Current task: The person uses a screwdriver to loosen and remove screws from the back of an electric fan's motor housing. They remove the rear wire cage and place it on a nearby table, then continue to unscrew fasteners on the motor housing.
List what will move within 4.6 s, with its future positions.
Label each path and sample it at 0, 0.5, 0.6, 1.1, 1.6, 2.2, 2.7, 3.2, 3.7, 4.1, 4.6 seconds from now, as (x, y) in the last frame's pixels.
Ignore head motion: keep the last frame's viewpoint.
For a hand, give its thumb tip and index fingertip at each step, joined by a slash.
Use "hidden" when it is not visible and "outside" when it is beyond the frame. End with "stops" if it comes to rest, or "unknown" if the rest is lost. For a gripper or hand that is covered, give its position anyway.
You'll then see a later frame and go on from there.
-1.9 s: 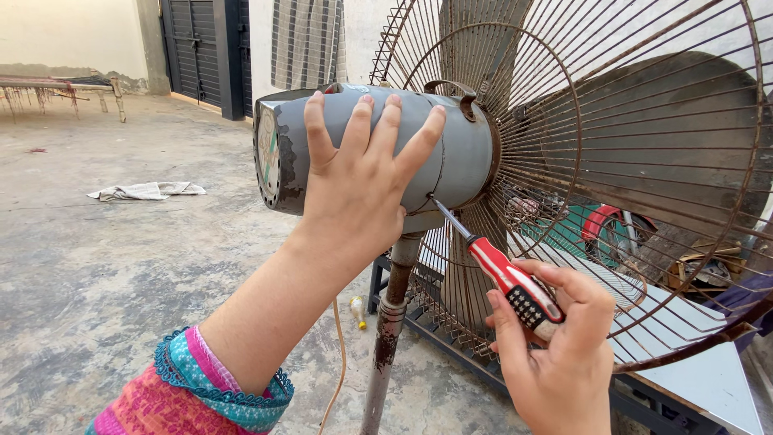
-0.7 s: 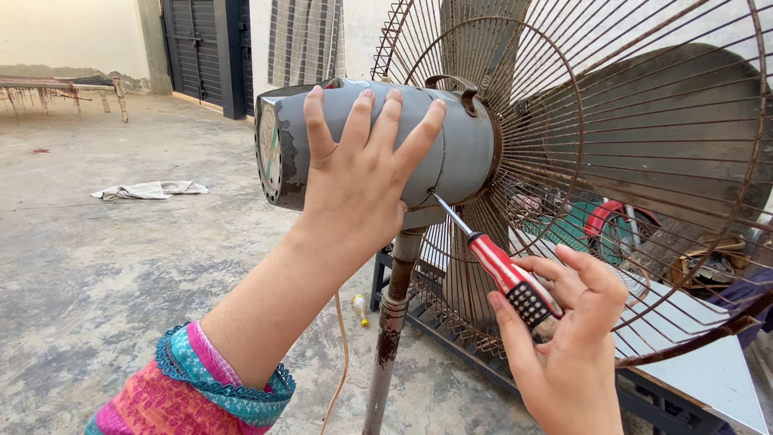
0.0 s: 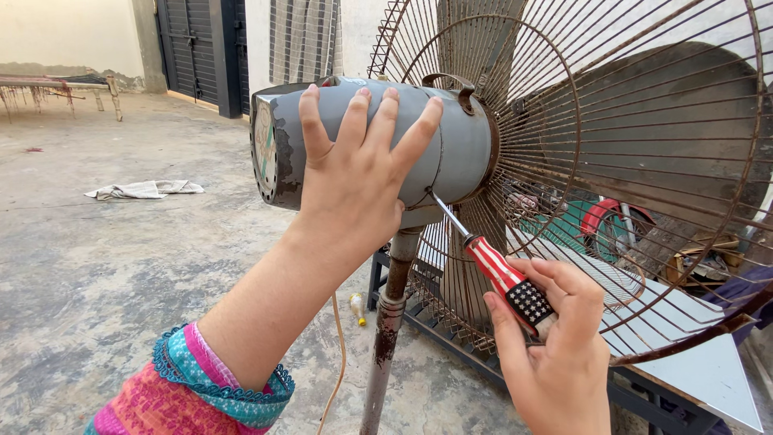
left hand: (391, 186)/(435, 103) (383, 176)/(437, 100) (382, 178)/(436, 99) (380, 179)/(432, 101) (378, 176)/(434, 103) (379, 174)/(433, 100) (380, 172)/(432, 94) (376, 172)/(430, 94) (380, 179)/(430, 104) stops
right hand: (495, 300)/(544, 259) (494, 296)/(541, 259) (493, 299)/(544, 259) (508, 293)/(563, 258) (502, 292)/(555, 259) (483, 296)/(550, 271) (479, 301)/(542, 273) (485, 300)/(555, 272) (487, 302)/(542, 267) (487, 301)/(557, 254) (492, 300)/(547, 267)

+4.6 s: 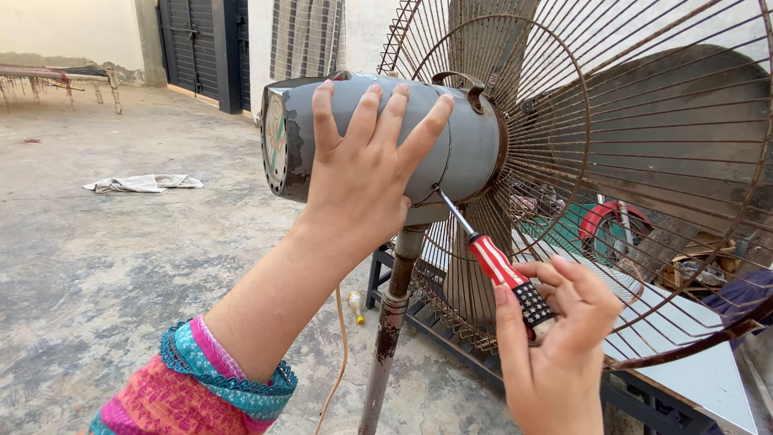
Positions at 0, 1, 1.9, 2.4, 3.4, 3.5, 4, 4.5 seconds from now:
screwdriver with stars-and-stripes handle: (490, 257) (490, 259) (483, 255) (496, 273) (477, 108) (461, 71) (420, 41) (438, 71)
grey pedestal fan with rusty cage: (490, 144) (490, 143) (485, 139) (481, 139) (472, 134) (464, 127) (460, 106) (479, 81)
left hand: (391, 177)/(446, 98) (389, 177)/(445, 97) (431, 165)/(500, 140) (425, 161)/(493, 130) (370, 67)/outside (364, 53)/outside (371, 71)/(377, 34) (352, 207)/(344, 216)
right hand: (502, 294)/(559, 261) (483, 301)/(532, 265) (492, 297)/(528, 266) (501, 314)/(551, 286) (470, 155)/(530, 139) (455, 114)/(510, 95) (425, 80)/(476, 28) (442, 102)/(509, 57)

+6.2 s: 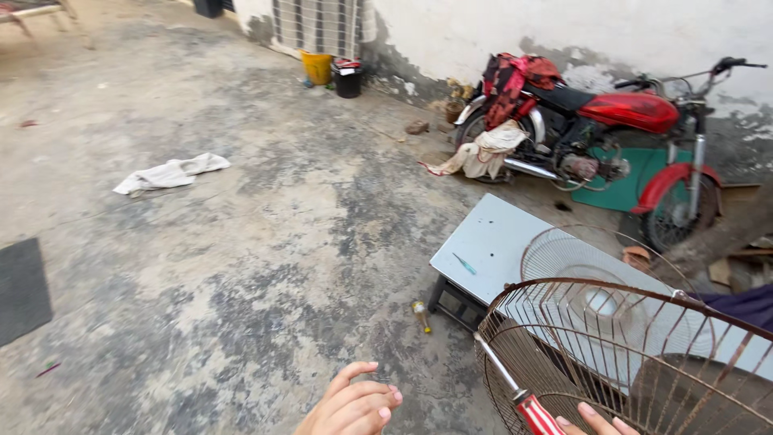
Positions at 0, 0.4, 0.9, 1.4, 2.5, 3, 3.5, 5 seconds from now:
screwdriver with stars-and-stripes handle: (533, 412) (503, 366) (489, 256) (533, 226) (585, 215) (582, 242) (587, 240) hidden
left hand: (388, 411)/(389, 406) (382, 306)/(365, 287) (392, 219)/(383, 192) (490, 181)/(491, 153) (523, 231)/(534, 224) (508, 253)/(520, 246) (512, 239)/(518, 230) (525, 224)/(548, 194)
right hand: outside/(560, 423) (521, 401)/(527, 381) (482, 274)/(498, 270) (521, 240)/(537, 235) (571, 222)/(590, 215) (569, 248)/(587, 243) (573, 246)/(593, 242) unknown

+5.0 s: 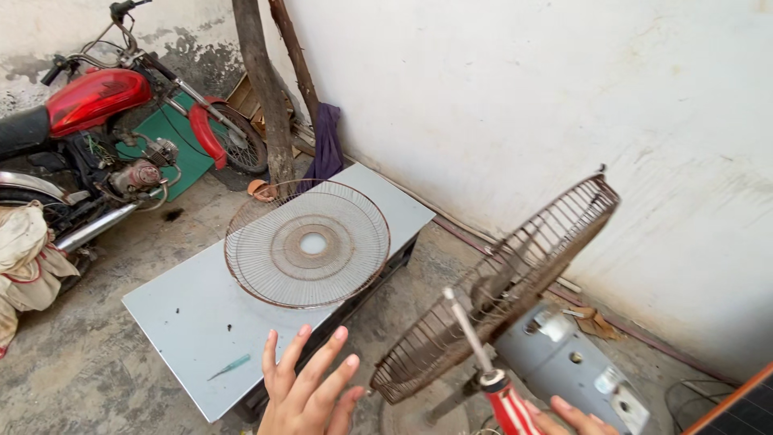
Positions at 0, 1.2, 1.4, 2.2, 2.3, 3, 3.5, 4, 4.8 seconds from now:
screwdriver with stars-and-stripes handle: hidden (642, 382) (582, 356) (585, 347) (591, 341) (589, 301) (610, 379) (596, 422) (582, 398)
grey pedestal fan with rusty cage: (513, 326) (513, 326) (513, 326) (510, 323) (509, 327) (497, 324) (501, 325) (501, 324) (510, 314)
left hand: (356, 388)/(349, 359) (503, 380)/(498, 333) (519, 335)/(506, 295) (528, 349)/(510, 317) (533, 369)/(520, 336) (601, 433)/(590, 405) outside/(608, 412) outside/(608, 413) (598, 419)/(604, 394)

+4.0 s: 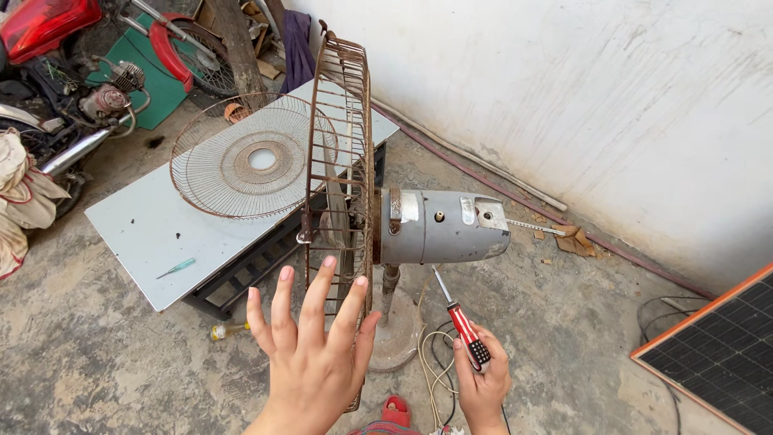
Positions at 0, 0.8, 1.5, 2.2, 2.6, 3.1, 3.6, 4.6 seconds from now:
screwdriver with stars-and-stripes handle: (460, 319) (461, 299) (460, 297) (457, 297) stops
grey pedestal fan with rusty cage: (382, 226) (396, 216) stops
left hand: (373, 315)/(361, 279) (387, 296)/(373, 264) (394, 289)/(376, 257) (396, 289)/(380, 255) (394, 289)/(378, 255) (392, 290)/(378, 254) stops
right hand: (457, 344)/(483, 335) (458, 321)/(475, 310) (456, 320)/(470, 311) (452, 321)/(465, 312) (451, 318)/(465, 312) (455, 316)/(468, 313) (448, 318)/(466, 309) (449, 322)/(467, 315)

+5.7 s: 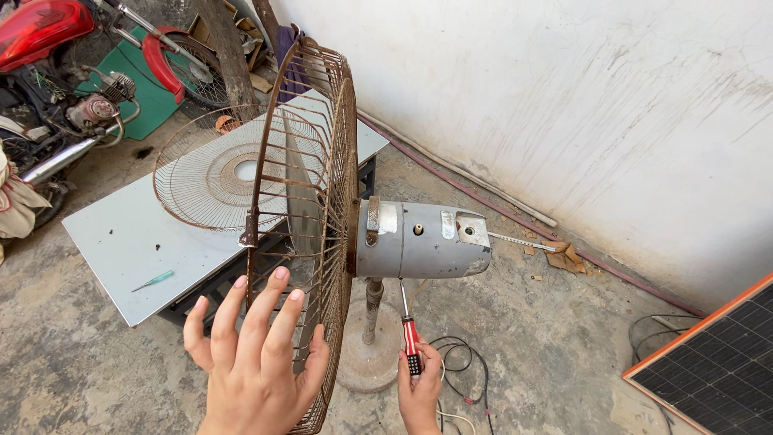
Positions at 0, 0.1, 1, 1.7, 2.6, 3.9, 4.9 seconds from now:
screwdriver with stars-and-stripes handle: (409, 329) (413, 328) (408, 333) (417, 328) (424, 327) (421, 328) (427, 325)
grey pedestal fan with rusty cage: (358, 237) (356, 238) (349, 244) (352, 236) (377, 233) (388, 239) (384, 247)
left hand: (316, 330)/(294, 292) (315, 330)/(294, 292) (314, 332)/(293, 295) (311, 326)/(288, 296) (320, 318)/(290, 289) stops
right hand: (403, 357)/(420, 345) (406, 355)/(422, 343) (413, 350)/(430, 339) (424, 342)/(439, 331) (431, 341)/(444, 325) (430, 343)/(439, 330) (433, 339)/(449, 322)

